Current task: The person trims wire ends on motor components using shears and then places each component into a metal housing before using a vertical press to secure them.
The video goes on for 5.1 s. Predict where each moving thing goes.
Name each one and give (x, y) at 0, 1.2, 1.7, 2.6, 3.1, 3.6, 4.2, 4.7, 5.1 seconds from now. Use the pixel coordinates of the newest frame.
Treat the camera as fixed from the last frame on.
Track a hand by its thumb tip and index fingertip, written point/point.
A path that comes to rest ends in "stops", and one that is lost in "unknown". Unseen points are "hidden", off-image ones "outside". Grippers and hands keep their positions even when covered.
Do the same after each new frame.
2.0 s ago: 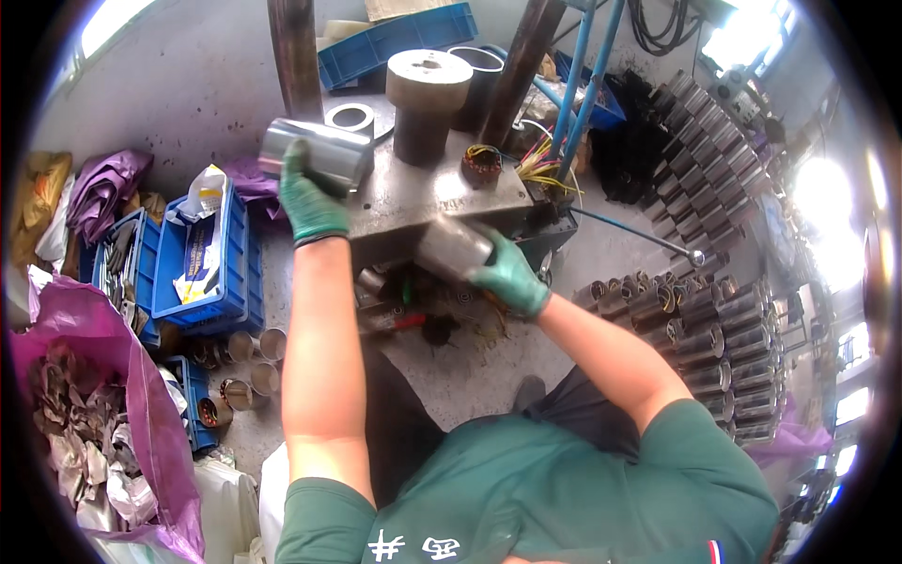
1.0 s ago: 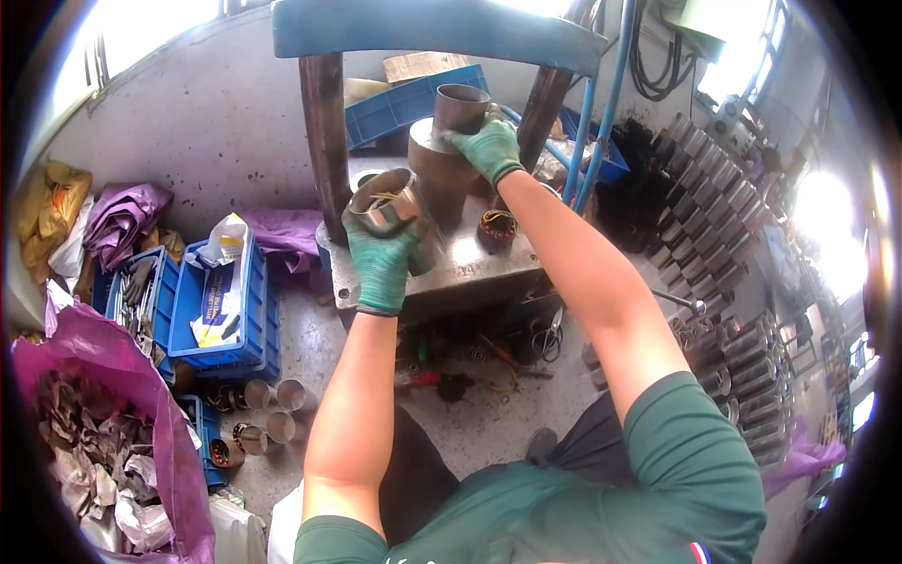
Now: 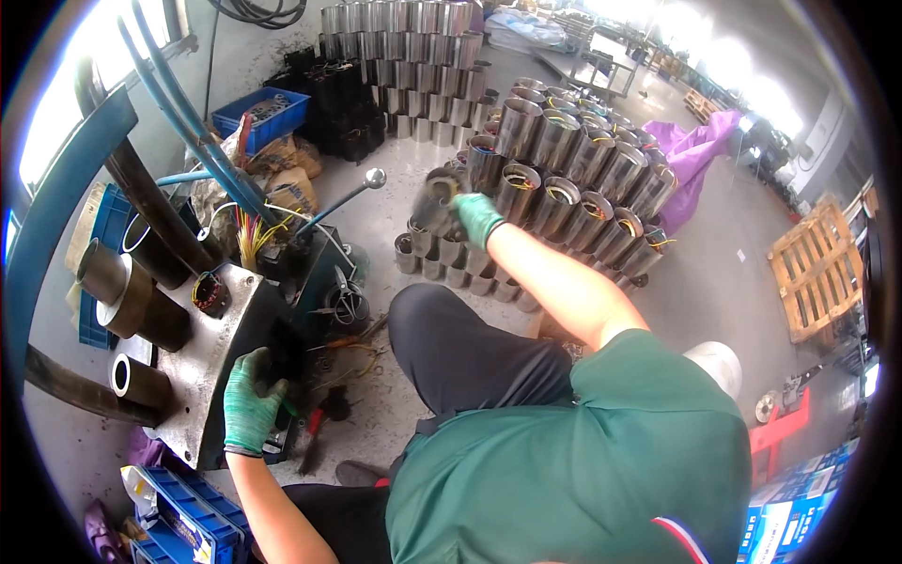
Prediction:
shiny steel motor housing: (437, 202) (482, 182) stops
copper-wound stator with coloured leads: (211, 293) (211, 293) (223, 305) (277, 333) (262, 343) (118, 313) (77, 261) stops
left hand: (280, 386)/(265, 350) (227, 323)/(198, 308) (236, 315)/(221, 308) (291, 366)/(253, 323) (294, 368)/(230, 330) (146, 306)/(106, 299) (86, 260)/(71, 269) (88, 252)/(76, 258) (89, 267)/(75, 262)
right hand: (449, 202)/(447, 208) (291, 290)/(273, 275) (298, 325)/(297, 322) (284, 291)/(256, 314) (272, 305)/(243, 325) (265, 314)/(255, 330) (256, 315)/(251, 335) stops

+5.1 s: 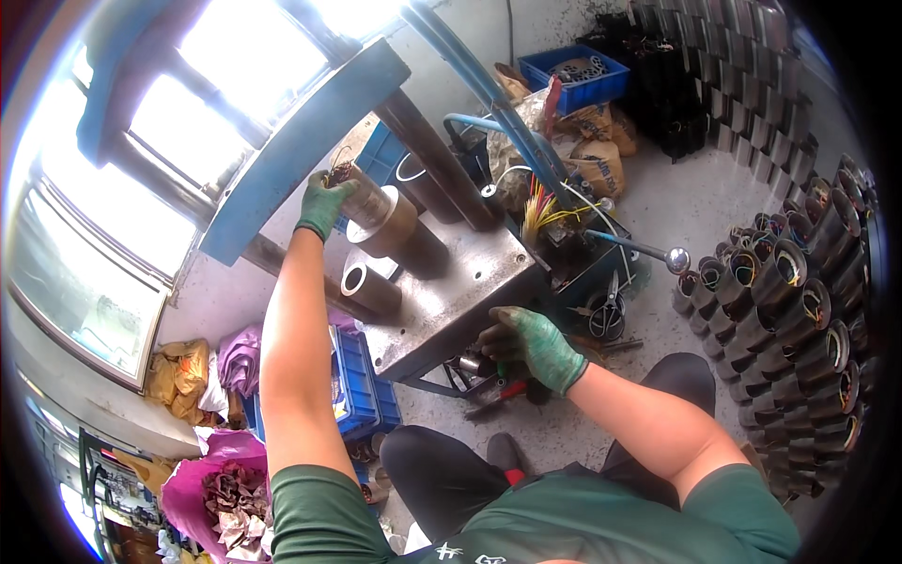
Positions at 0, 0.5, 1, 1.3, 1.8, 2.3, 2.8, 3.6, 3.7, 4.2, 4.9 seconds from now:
shiny steel motor housing: (399, 462) (399, 462) (399, 462) (399, 462) (399, 462) (400, 464) (437, 476) (304, 278) (296, 244) (307, 174) (322, 150)
blue press lever with ball knob: (631, 245) (631, 245) (631, 245) (631, 245) (631, 245) (628, 226) (609, 175) (582, 174) (589, 171) (586, 178) (587, 187)
left hand: (351, 182)/(337, 172) (352, 186)/(340, 169) (351, 185)/(343, 175) (337, 239)/(321, 224) (432, 487)/(424, 485) (431, 464)/(413, 463) (446, 473)/(441, 476) (295, 284)/(304, 261) (284, 241)/(298, 227) (297, 153)/(302, 157) (325, 140)/(302, 139)
right hand: (503, 308)/(492, 316) (505, 307)/(495, 315) (507, 308)/(495, 314) (524, 293)/(509, 296) (591, 292)/(572, 268) (693, 203)/(670, 193) (581, 74)/(580, 54) (532, 99)/(545, 92) (542, 99)/(551, 92) (533, 104)/(547, 101) (535, 117)/(554, 113)

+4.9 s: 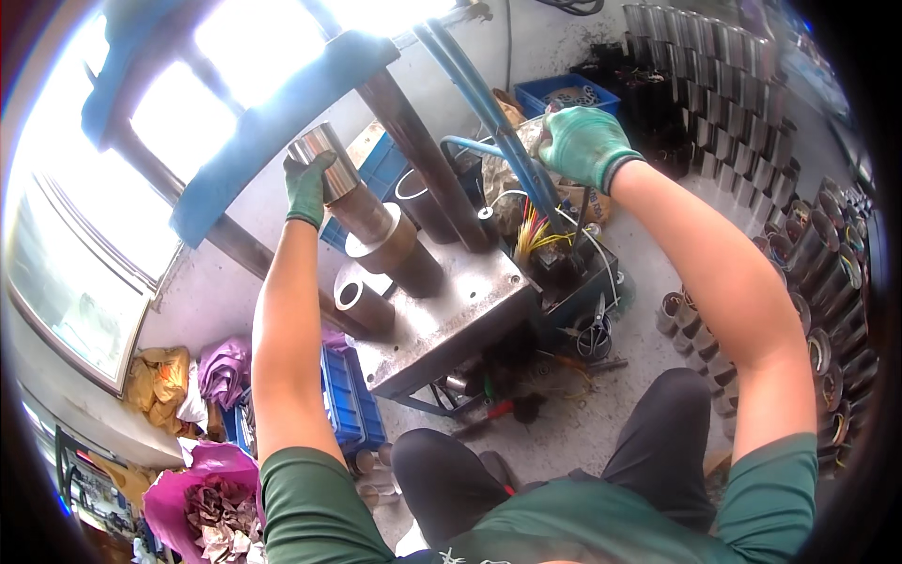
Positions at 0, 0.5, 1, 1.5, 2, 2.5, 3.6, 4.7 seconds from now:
shiny steel motor housing: (326, 162) (327, 169) (327, 168) (330, 171) (331, 172) (326, 169) (335, 173) (339, 177)
blue press lever with ball knob: (584, 211) (597, 251) (594, 262) (613, 277) (620, 292) (620, 290) (583, 214) (618, 294)
left hand: (332, 152)/(306, 150) (333, 162)/(307, 154) (337, 160)/(307, 156) (362, 190)/(334, 186) (374, 199)/(333, 195) (375, 200)/(335, 194) (375, 197)/(339, 195) (357, 194)/(346, 194)
right hand: (541, 144)/(558, 142) (626, 238)/(615, 201) (628, 294)/(621, 279) (651, 330)/(650, 322) (653, 365)/(669, 360) (652, 357)/(671, 352) (566, 130)/(568, 123) (643, 357)/(663, 356)

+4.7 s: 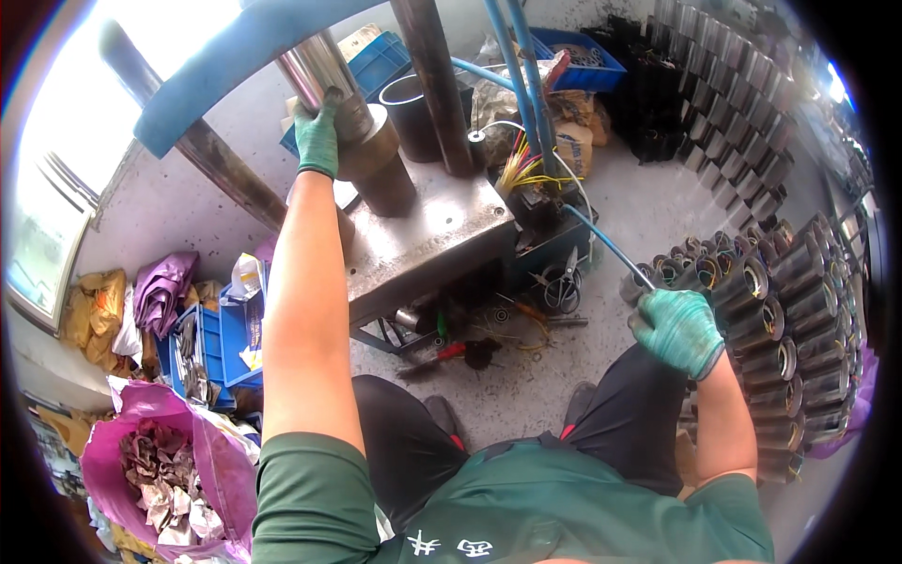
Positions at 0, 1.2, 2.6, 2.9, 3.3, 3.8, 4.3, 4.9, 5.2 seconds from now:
shiny steel motor housing: (318, 70) (327, 84) (336, 93) (336, 95) (335, 97) (337, 93) (336, 90) (347, 214) (356, 245)
blue press lever with ball knob: (613, 250) (601, 248) (595, 245) (592, 245) (584, 242) (560, 241) (578, 166) (584, 172) (452, 308)
left hand: (337, 90)/(322, 91) (348, 99)/(325, 97) (353, 102)/(328, 100) (355, 103)/(331, 101) (354, 102)/(335, 100) (357, 105)/(331, 98) (362, 93)/(325, 89) (352, 217)/(340, 205) (343, 238)/(357, 223)
right hand: (635, 318)/(653, 322) (643, 308)/(650, 300) (658, 297)/(645, 283) (660, 298)/(647, 285) (658, 288)/(645, 273) (663, 265)/(648, 250) (605, 57)/(599, 24) (589, 68)/(616, 58) (633, 261)/(619, 227)

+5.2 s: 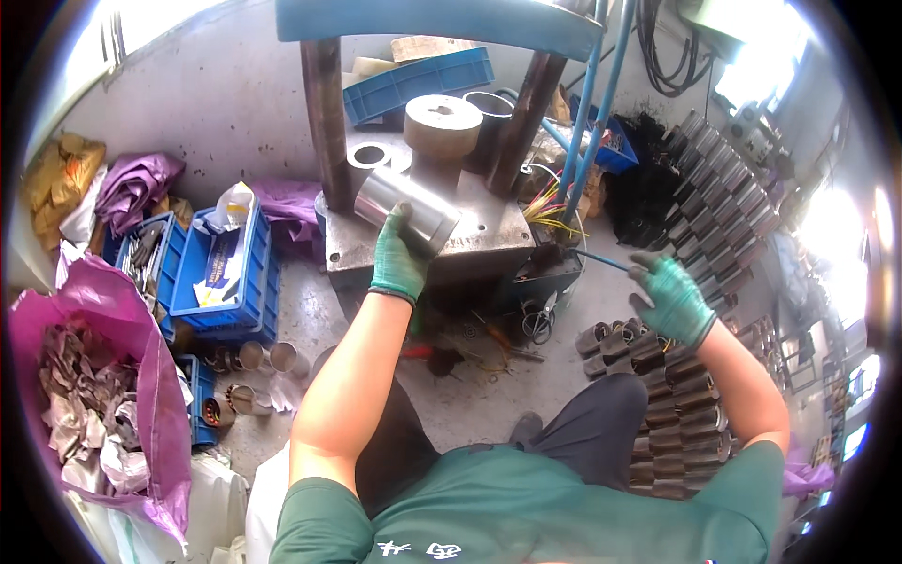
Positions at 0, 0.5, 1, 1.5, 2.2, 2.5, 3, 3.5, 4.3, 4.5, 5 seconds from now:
dull metal guide sleeve: hidden (444, 235) (439, 240) (446, 226) (481, 106) (455, 94) (446, 90) (446, 90) (446, 90) (446, 90) hidden
shiny steel motor housing: (407, 211) (402, 199) (383, 190) (384, 193) (375, 189) (386, 187) (440, 199) (604, 308) (729, 353) stops
left hand: (404, 200)/(413, 193) (412, 201)/(407, 188) (390, 185)/(379, 170) (380, 186)/(377, 174) (360, 178)/(382, 167) (388, 177)/(374, 168) (462, 232)/(445, 175) (480, 322)/(503, 290) (483, 341)/(506, 315) (483, 352)/(510, 329) (508, 353)/(530, 343)
right hand: (637, 299)/(634, 271) (424, 263)/(447, 189) (436, 273)/(454, 198) (450, 261)/(461, 188) (460, 133)/(493, 108) (437, 120)/(469, 99) (475, 204)/(463, 197) (622, 321)/(613, 314) (739, 363)/(740, 356) (710, 355)/(711, 352) (652, 498)/(658, 484)

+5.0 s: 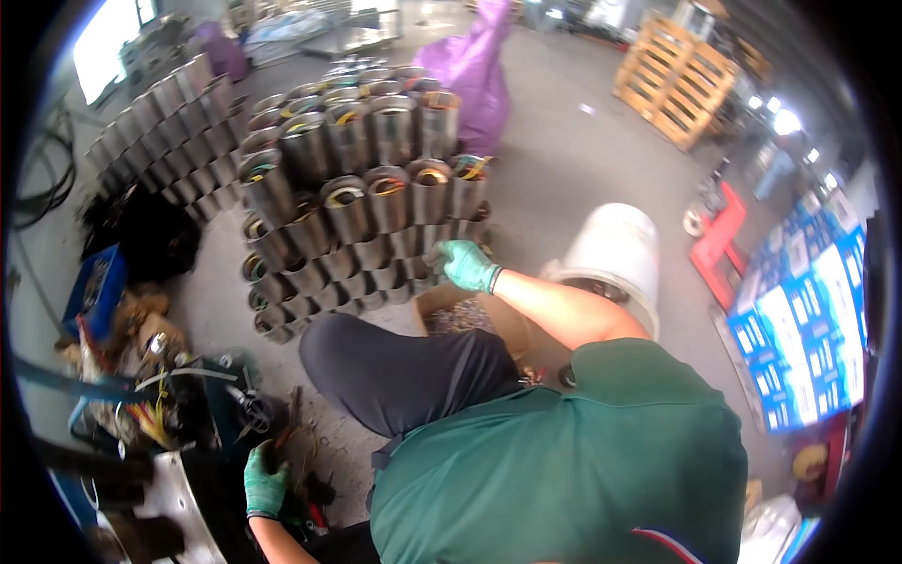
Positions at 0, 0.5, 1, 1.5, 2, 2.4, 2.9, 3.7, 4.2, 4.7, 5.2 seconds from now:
tangled pair of copper-wound stators: hidden hidden hidden hidden hidden hidden (575, 314) (568, 330) (474, 286) (238, 505) (222, 563)
copper-wound stator: hidden (578, 298) (578, 298) (577, 306) (568, 332) (568, 332) (568, 332) hidden hidden hidden hidden
left hand: (286, 464)/(273, 440) (287, 453)/(280, 439) (280, 484)/(272, 472) (280, 493)/(274, 481) (286, 494)/(276, 482) (283, 501)/(273, 489) (285, 501)/(278, 488) (256, 455)/(248, 436) (241, 495)/(223, 476) outside outside
right hand: (451, 264)/(433, 258) (580, 367)/(580, 364) (586, 309)/(587, 300) (580, 306)/(586, 300) (570, 327)/(582, 306) (569, 331)/(575, 306) (565, 335)/(573, 317) (565, 325)/(561, 322) (479, 280)/(470, 289) (240, 498)/(226, 498) (218, 557)/outside

